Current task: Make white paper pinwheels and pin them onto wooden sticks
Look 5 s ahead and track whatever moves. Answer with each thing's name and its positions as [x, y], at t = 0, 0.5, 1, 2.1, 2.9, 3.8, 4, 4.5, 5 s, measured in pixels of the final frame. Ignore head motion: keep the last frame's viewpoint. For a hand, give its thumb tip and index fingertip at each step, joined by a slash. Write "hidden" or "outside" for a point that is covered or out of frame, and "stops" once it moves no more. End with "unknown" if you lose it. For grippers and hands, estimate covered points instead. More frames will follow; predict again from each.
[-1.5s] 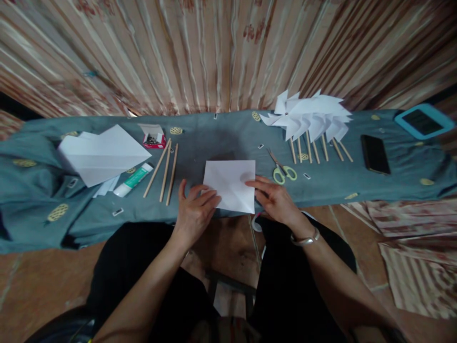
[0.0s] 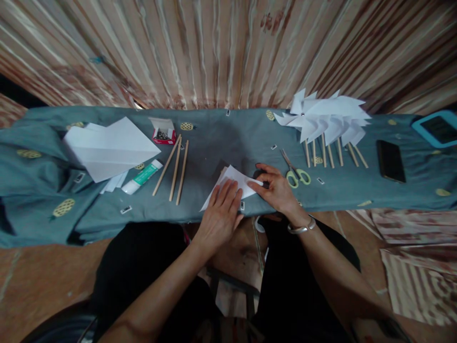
white square paper sheet: [233, 185] [232, 185] [232, 185] [231, 185] [233, 185] [231, 187] [230, 189] [226, 190] [226, 191]
left hand: [241, 213]/[243, 192] [245, 219]/[241, 190] [246, 218]/[240, 191] [244, 217]/[237, 190] [241, 217]/[236, 190] [218, 225]/[224, 200] [206, 231]/[211, 206] [195, 238]/[200, 213] [191, 241]/[197, 217]
right hand: [247, 181]/[253, 188] [250, 179]/[255, 186] [250, 180]/[253, 186] [247, 180]/[252, 181] [252, 191]/[265, 168] [249, 192]/[245, 178] [248, 192]/[245, 179] [250, 193]/[246, 181] [250, 192]/[249, 181]

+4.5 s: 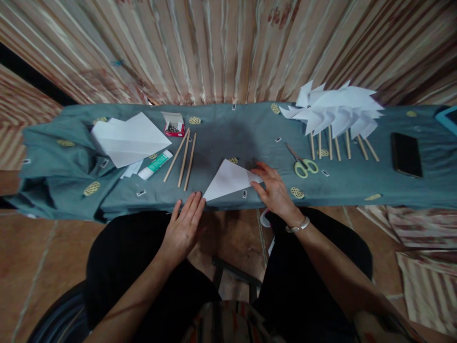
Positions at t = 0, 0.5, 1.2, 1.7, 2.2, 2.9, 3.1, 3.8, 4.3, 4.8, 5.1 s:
white square paper sheet: [229, 179] [230, 180] [229, 173] [249, 168] [252, 158] [239, 146] [234, 139] [205, 106] [204, 104] [208, 105] [209, 106]
green-handled scissors: [301, 163] [301, 163] [301, 163] [301, 163] [301, 163] [301, 163] [296, 161] [256, 163] [226, 177] [224, 169] [225, 170]
left hand: [201, 222]/[205, 199] [197, 224]/[202, 202] [201, 207]/[188, 176] [240, 171]/[236, 176] [234, 154]/[235, 156] [231, 149]/[225, 160] [225, 143]/[219, 153] [212, 119]/[202, 110] [211, 123]/[204, 119] [215, 125]/[203, 112] [216, 125]/[204, 114]
right hand: [252, 182]/[249, 172] [252, 181]/[252, 171] [259, 174]/[257, 173] [277, 161]/[275, 159] [256, 159]/[259, 150] [283, 151]/[278, 148] [303, 163]/[298, 159] [260, 171]/[258, 161] [222, 177]/[214, 176] [219, 170]/[212, 170] [221, 170]/[213, 171]

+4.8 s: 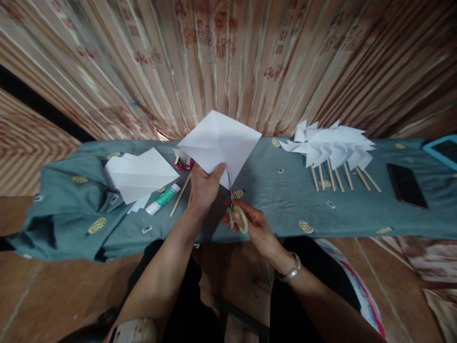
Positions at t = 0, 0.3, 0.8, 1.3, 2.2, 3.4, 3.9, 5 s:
white square paper sheet: [218, 147] [219, 147] [220, 147] [217, 149] [218, 149] [228, 154] [228, 155] [236, 158]
green-handled scissors: [233, 206] [234, 207] [234, 206] [233, 206] [233, 208] [237, 204] [238, 203] [242, 200]
left hand: [225, 164]/[214, 151] [225, 164]/[215, 153] [225, 164]/[216, 155] [222, 163]/[217, 161] [223, 164]/[217, 161] [229, 170]/[225, 166] [230, 170]/[226, 167] [236, 175]/[232, 173]
right hand: [232, 212]/[222, 207] [233, 211]/[223, 208] [232, 211]/[223, 209] [232, 211]/[222, 208] [226, 216]/[224, 208] [230, 210]/[227, 203] [230, 210]/[229, 203] [235, 204]/[236, 210]

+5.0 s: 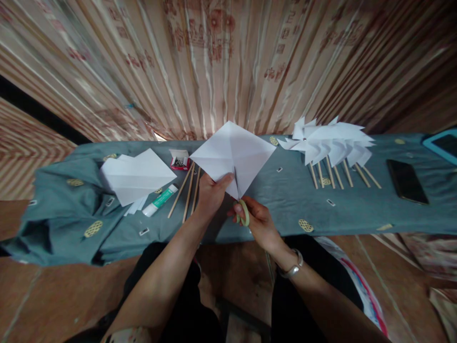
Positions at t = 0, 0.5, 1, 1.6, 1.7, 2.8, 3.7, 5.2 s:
white square paper sheet: [233, 157] [234, 159] [234, 160] [234, 162] [233, 162] [250, 188] [234, 160] [224, 157]
green-handled scissors: [240, 200] [241, 199] [241, 199] [241, 200] [241, 200] [284, 178] [278, 174] [250, 210]
left hand: [233, 175]/[229, 173] [235, 177]/[231, 174] [235, 177]/[231, 174] [236, 177]/[231, 174] [236, 177]/[231, 174] [236, 194]/[238, 178] [223, 163]/[222, 157] [212, 161]/[213, 154]
right hand: [232, 205]/[234, 210] [234, 204]/[235, 210] [234, 204]/[235, 209] [233, 204]/[234, 210] [233, 204]/[235, 211] [276, 184]/[275, 180] [265, 179]/[267, 173] [245, 221]/[238, 214]

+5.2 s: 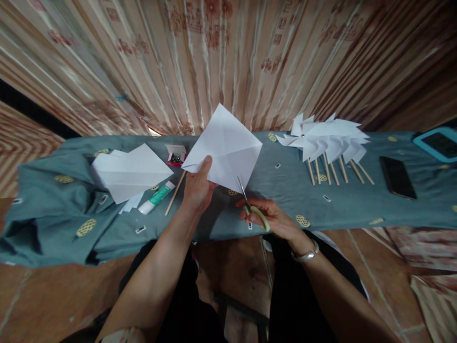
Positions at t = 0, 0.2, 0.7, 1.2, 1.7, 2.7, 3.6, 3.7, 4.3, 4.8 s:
white square paper sheet: [223, 153] [223, 154] [221, 154] [220, 152] [225, 154] [229, 157] [232, 158] [233, 159] stops
left hand: [210, 157]/[211, 150] [211, 157]/[211, 151] [208, 156]/[209, 150] [208, 154]/[205, 146] [212, 157]/[213, 154] [216, 160]/[216, 153] [220, 160]/[220, 158] [221, 161]/[221, 159] stops
right hand: [245, 218]/[236, 210] [244, 218]/[236, 211] [244, 220]/[237, 211] [243, 218]/[237, 211] [242, 219]/[237, 210] [242, 215]/[236, 207] [241, 215]/[247, 209] [241, 215]/[245, 209] stops

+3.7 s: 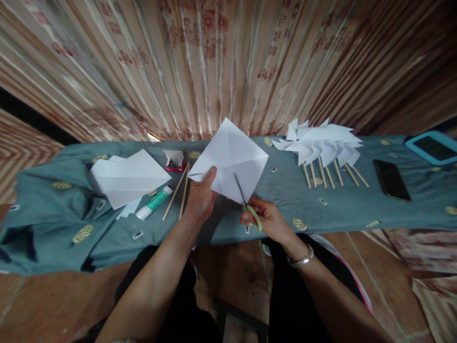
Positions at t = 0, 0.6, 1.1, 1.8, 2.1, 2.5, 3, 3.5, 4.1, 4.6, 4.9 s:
white square paper sheet: [229, 164] [230, 164] [231, 165] [231, 165] [232, 165] [233, 166] [231, 165] [227, 171] [203, 166] [236, 198] [252, 167]
green-handled scissors: [246, 204] [247, 204] [247, 203] [246, 203] [246, 203] [246, 204] [245, 203] [242, 208] [273, 194] [273, 185] [287, 169]
left hand: [217, 166]/[218, 164] [218, 167]/[219, 163] [220, 168]/[218, 161] [219, 169]/[217, 160] [221, 168]/[219, 162] [220, 168]/[218, 162] [217, 169]/[218, 162] [214, 174]/[214, 168] [191, 167]/[191, 164] [219, 181]/[221, 181] [235, 181]/[240, 178]
right hand: [237, 219]/[242, 213] [238, 218]/[239, 212] [237, 217]/[239, 213] [237, 216]/[236, 211] [238, 215]/[238, 212] [237, 216]/[241, 215] [236, 216]/[238, 212] [233, 221]/[235, 217] [263, 201]/[262, 198] [257, 198]/[261, 189] [267, 172]/[273, 175]

